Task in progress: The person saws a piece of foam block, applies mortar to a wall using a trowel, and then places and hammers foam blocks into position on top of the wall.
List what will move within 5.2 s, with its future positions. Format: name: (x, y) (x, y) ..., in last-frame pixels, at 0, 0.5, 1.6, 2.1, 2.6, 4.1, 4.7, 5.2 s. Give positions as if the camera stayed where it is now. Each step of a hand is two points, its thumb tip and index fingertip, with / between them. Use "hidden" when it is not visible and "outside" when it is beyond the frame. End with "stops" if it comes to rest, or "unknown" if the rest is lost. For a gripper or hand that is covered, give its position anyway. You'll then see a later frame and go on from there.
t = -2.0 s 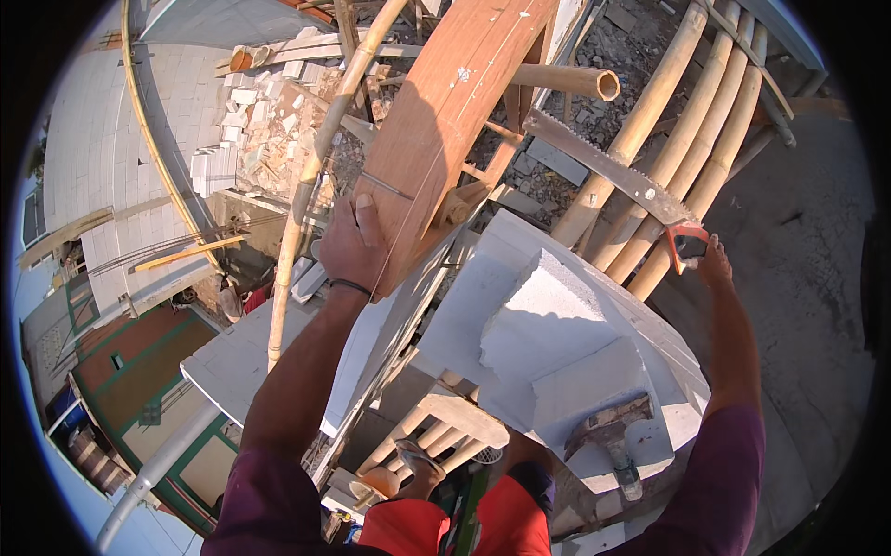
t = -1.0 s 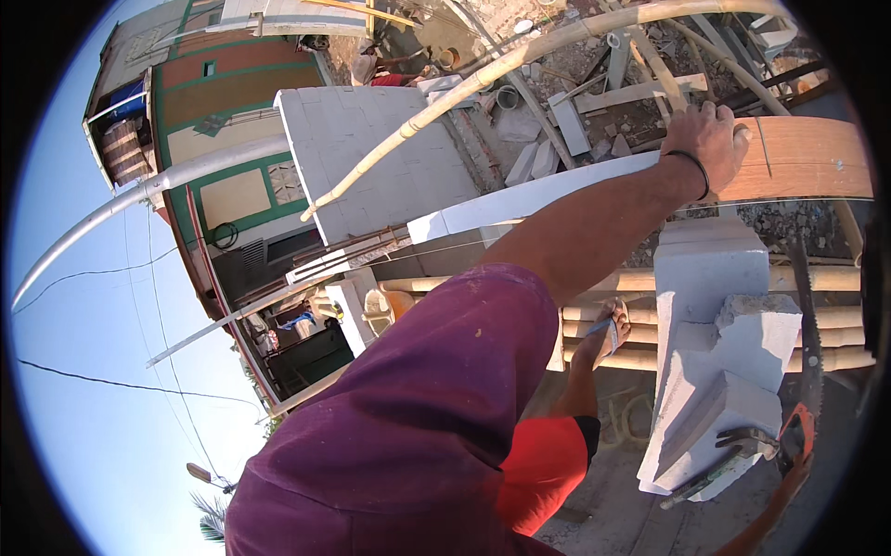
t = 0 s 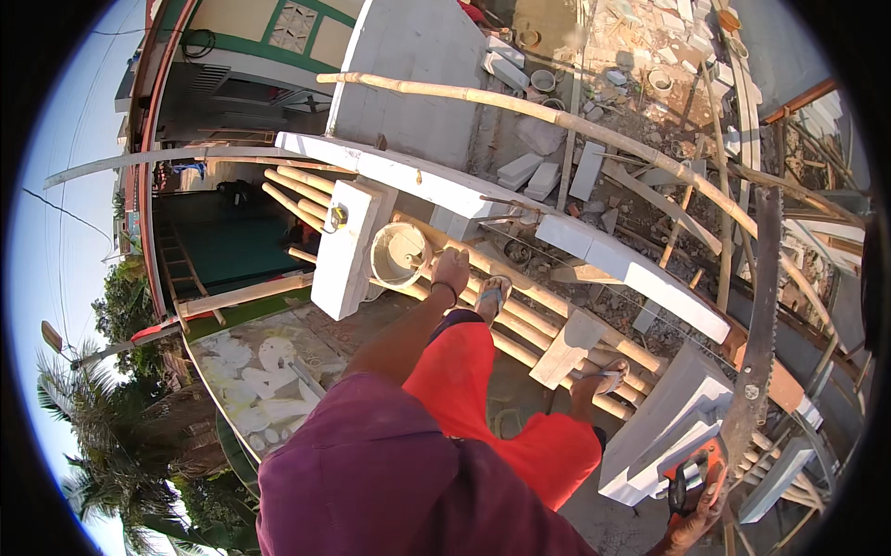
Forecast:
hand saw with orange handle: (753, 368) (545, 237) (497, 235) (502, 229) (500, 220) (494, 246) (500, 239) (496, 237)
left hand: (465, 251)/(458, 256) (483, 189)/(475, 179) (483, 193)/(480, 193) stops
right hand: (715, 488)/(708, 482) (510, 385)/(525, 381) (469, 298)/(485, 298) (471, 297)/(483, 300) (478, 264)/(494, 264) (471, 297)/(478, 298) (477, 287)/(487, 292) (471, 286)/(486, 288)

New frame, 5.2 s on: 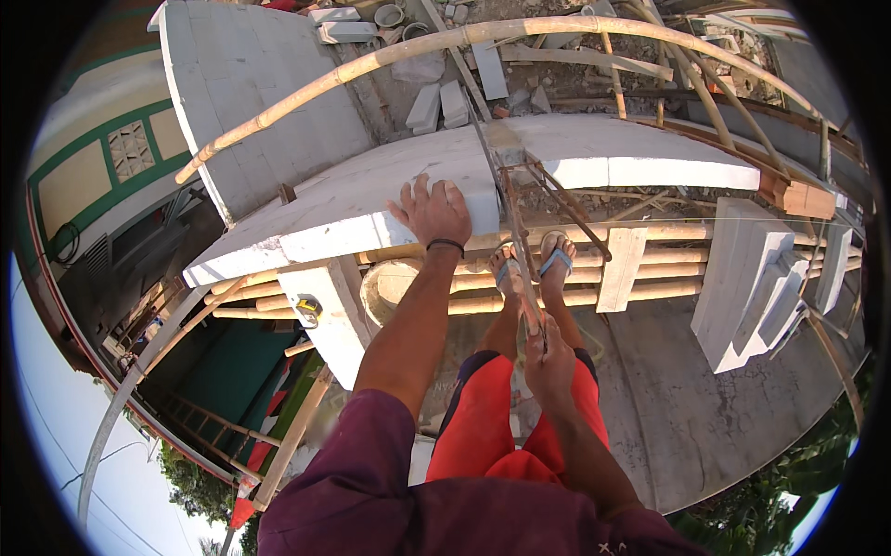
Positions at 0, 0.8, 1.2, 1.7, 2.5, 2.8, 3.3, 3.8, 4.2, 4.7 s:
hand saw with orange handle: (515, 239) (466, 224) (760, 267) (757, 325) (738, 396) (704, 403) (792, 415) (818, 368) (811, 325) (793, 274)
left hand: (448, 186)/(441, 184) (453, 184)/(444, 181) (465, 206)/(452, 193) (531, 229)/(509, 221) (420, 315)/(402, 320) (436, 296)/(428, 301) (521, 274)/(503, 275) (701, 276)/(685, 265) (794, 199)/(784, 180) (787, 180)/(780, 155)
right hand: (533, 323)/(544, 306) (536, 387)/(542, 358) (725, 418)/(706, 408) (731, 445)/(717, 422) (699, 461)/(708, 452) (674, 464)/(682, 460) (755, 454)/(752, 454) (812, 393)/(802, 393) (806, 340)/(802, 338) (779, 297)/(784, 292)

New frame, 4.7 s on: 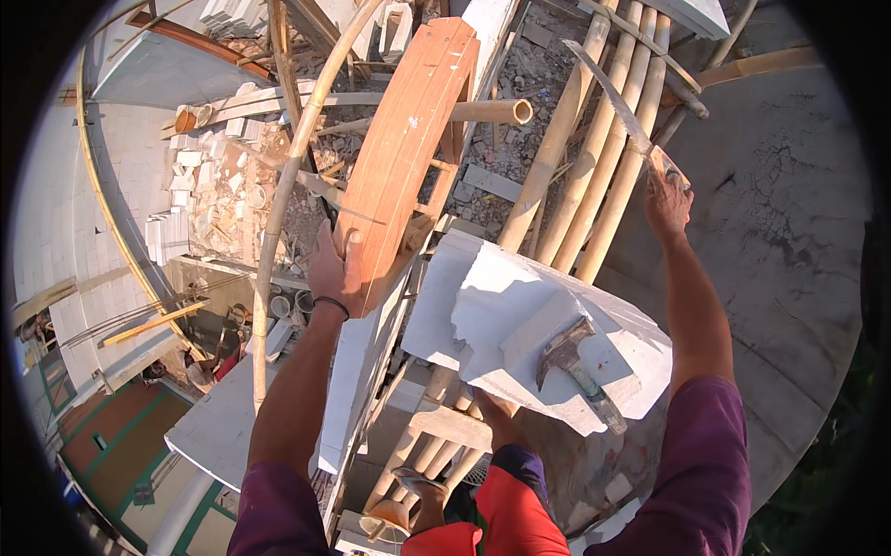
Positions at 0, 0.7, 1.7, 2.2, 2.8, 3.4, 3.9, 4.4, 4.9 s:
hand saw with orange handle: (629, 122) (603, 132) stops
claw hammer: (579, 370) (579, 370) (579, 370) (579, 370) (607, 332) (593, 156) (581, 162) stops
small foam block offcut: (564, 350) (564, 350) (564, 350) (564, 350) (580, 345) (589, 168) (575, 175) stops
broken foam block piece: (508, 313) (508, 313) (508, 313) (508, 313) (508, 313) (508, 313) (508, 313) (540, 323) (670, 146)
left hand: (354, 235)/(328, 223) (362, 236)/(327, 224) (366, 408)/(341, 389) (312, 345)/(297, 325) (383, 169)/(353, 164) (368, 178)/(342, 172) (363, 172)/(336, 173) (370, 173)/(345, 167) (373, 180)/(346, 177)
right hand: (654, 183)/(652, 162) (621, 200)/(620, 180) (566, 394)/(603, 346) (569, 387)/(605, 336) (581, 408)/(626, 333) (591, 201)/(604, 154) (574, 248)/(601, 190) (578, 369)/(592, 315) (691, 187)/(721, 154)

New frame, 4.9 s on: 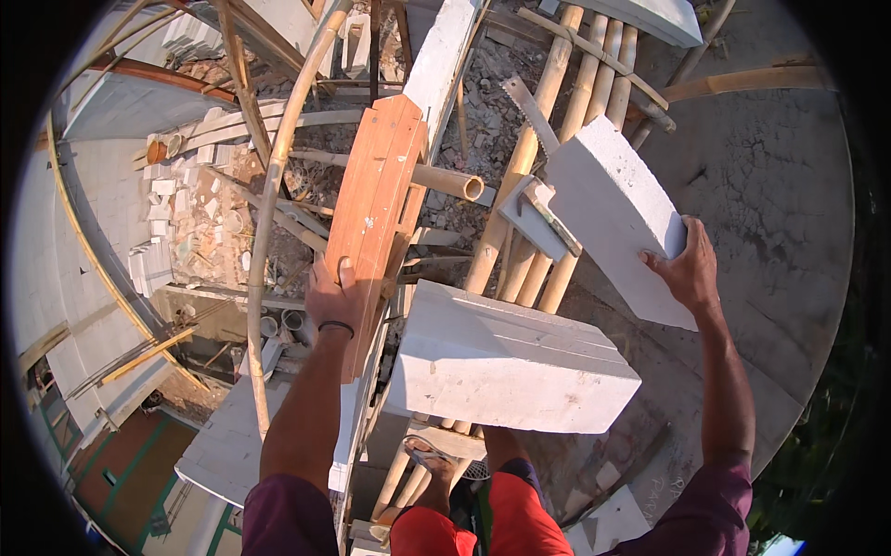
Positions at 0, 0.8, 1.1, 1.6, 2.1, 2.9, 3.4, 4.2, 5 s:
broken foam block piece: (624, 220) (572, 132) (582, 138) stops
left hand: (347, 263)/(323, 257) (343, 265)/(320, 257) (355, 260)/(327, 253) (365, 246)/(344, 243) (374, 456)/(347, 437) (414, 524)/(426, 522) (416, 537)/(428, 531) (399, 552)/(400, 546) (408, 525)/(411, 524)
right hand: (644, 253)/(681, 215) (593, 159)/(595, 131) (602, 158)/(603, 135) (455, 399)/(453, 361) (472, 370)/(467, 333) (489, 341)/(488, 293) (482, 348)/(497, 335) (453, 395)/(459, 385) (384, 401)/(394, 390)

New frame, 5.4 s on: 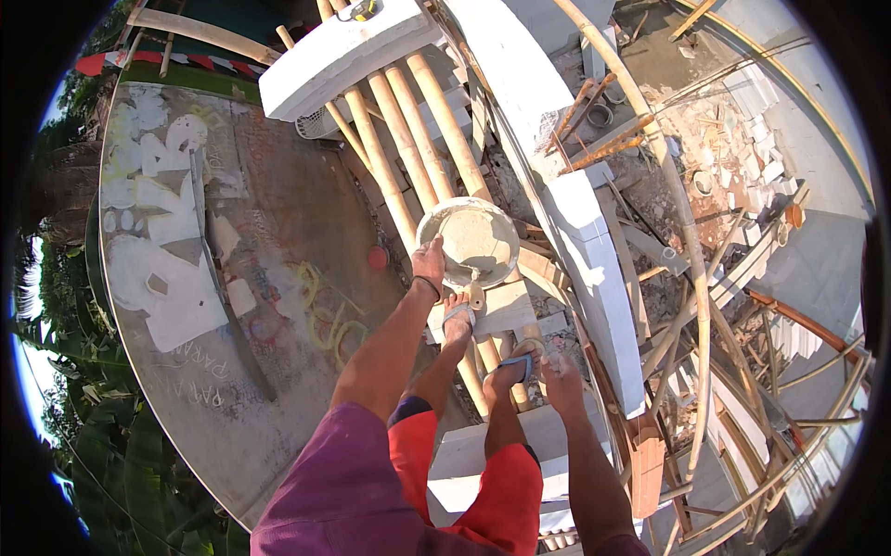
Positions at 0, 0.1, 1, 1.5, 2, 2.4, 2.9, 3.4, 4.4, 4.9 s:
mortar trowel: (476, 282) (476, 282) (431, 253) (457, 250) (565, 209) (569, 246) (593, 260) (630, 258) (597, 212) (613, 251)
left hand: (440, 235)/(442, 250) (436, 234)/(440, 250) (420, 234)/(423, 244) (420, 239)/(425, 247) (411, 237)/(408, 242) (406, 237)/(404, 249) (402, 377)/(390, 362) (418, 454)/(398, 420) (417, 452)/(398, 419) unknown
right hand: (546, 361)/(552, 360) (525, 324)/(539, 322) (488, 306)/(504, 297) (508, 302)/(515, 311) (569, 266)/(557, 271) (550, 299)/(542, 310) (547, 294)/(565, 300) (568, 311)/(577, 313) (536, 265)/(533, 270) (558, 293)/(548, 297)

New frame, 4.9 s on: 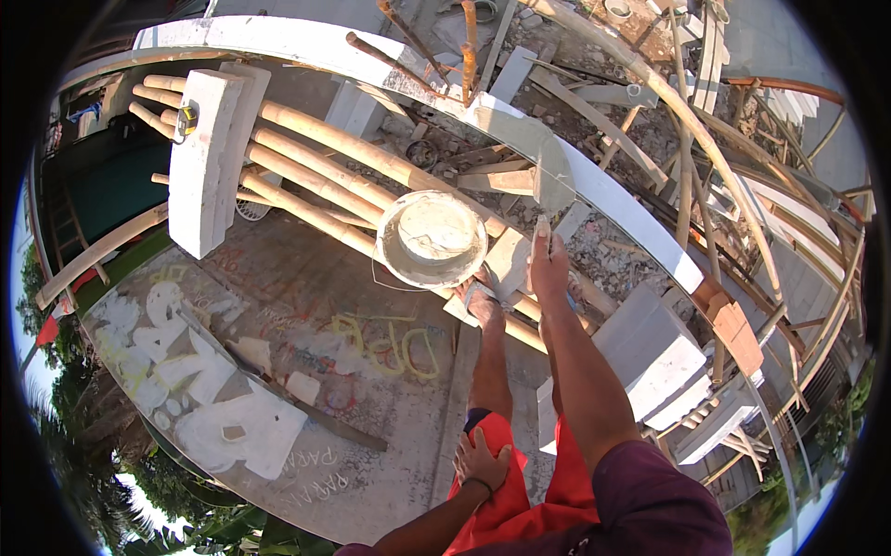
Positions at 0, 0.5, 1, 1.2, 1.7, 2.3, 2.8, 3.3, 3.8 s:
mortar trowel: (553, 183) (566, 202) (521, 268) (446, 227) (462, 256) (598, 199) (640, 260) (610, 239) (627, 284)
right hand: (539, 231)/(533, 238) (558, 251)/(553, 253) (518, 300)/(528, 294) (467, 263)/(471, 252) (506, 284)/(513, 281) (629, 263)/(641, 247) (632, 311)/(646, 303) (571, 260)/(587, 264) (606, 319)/(609, 315)

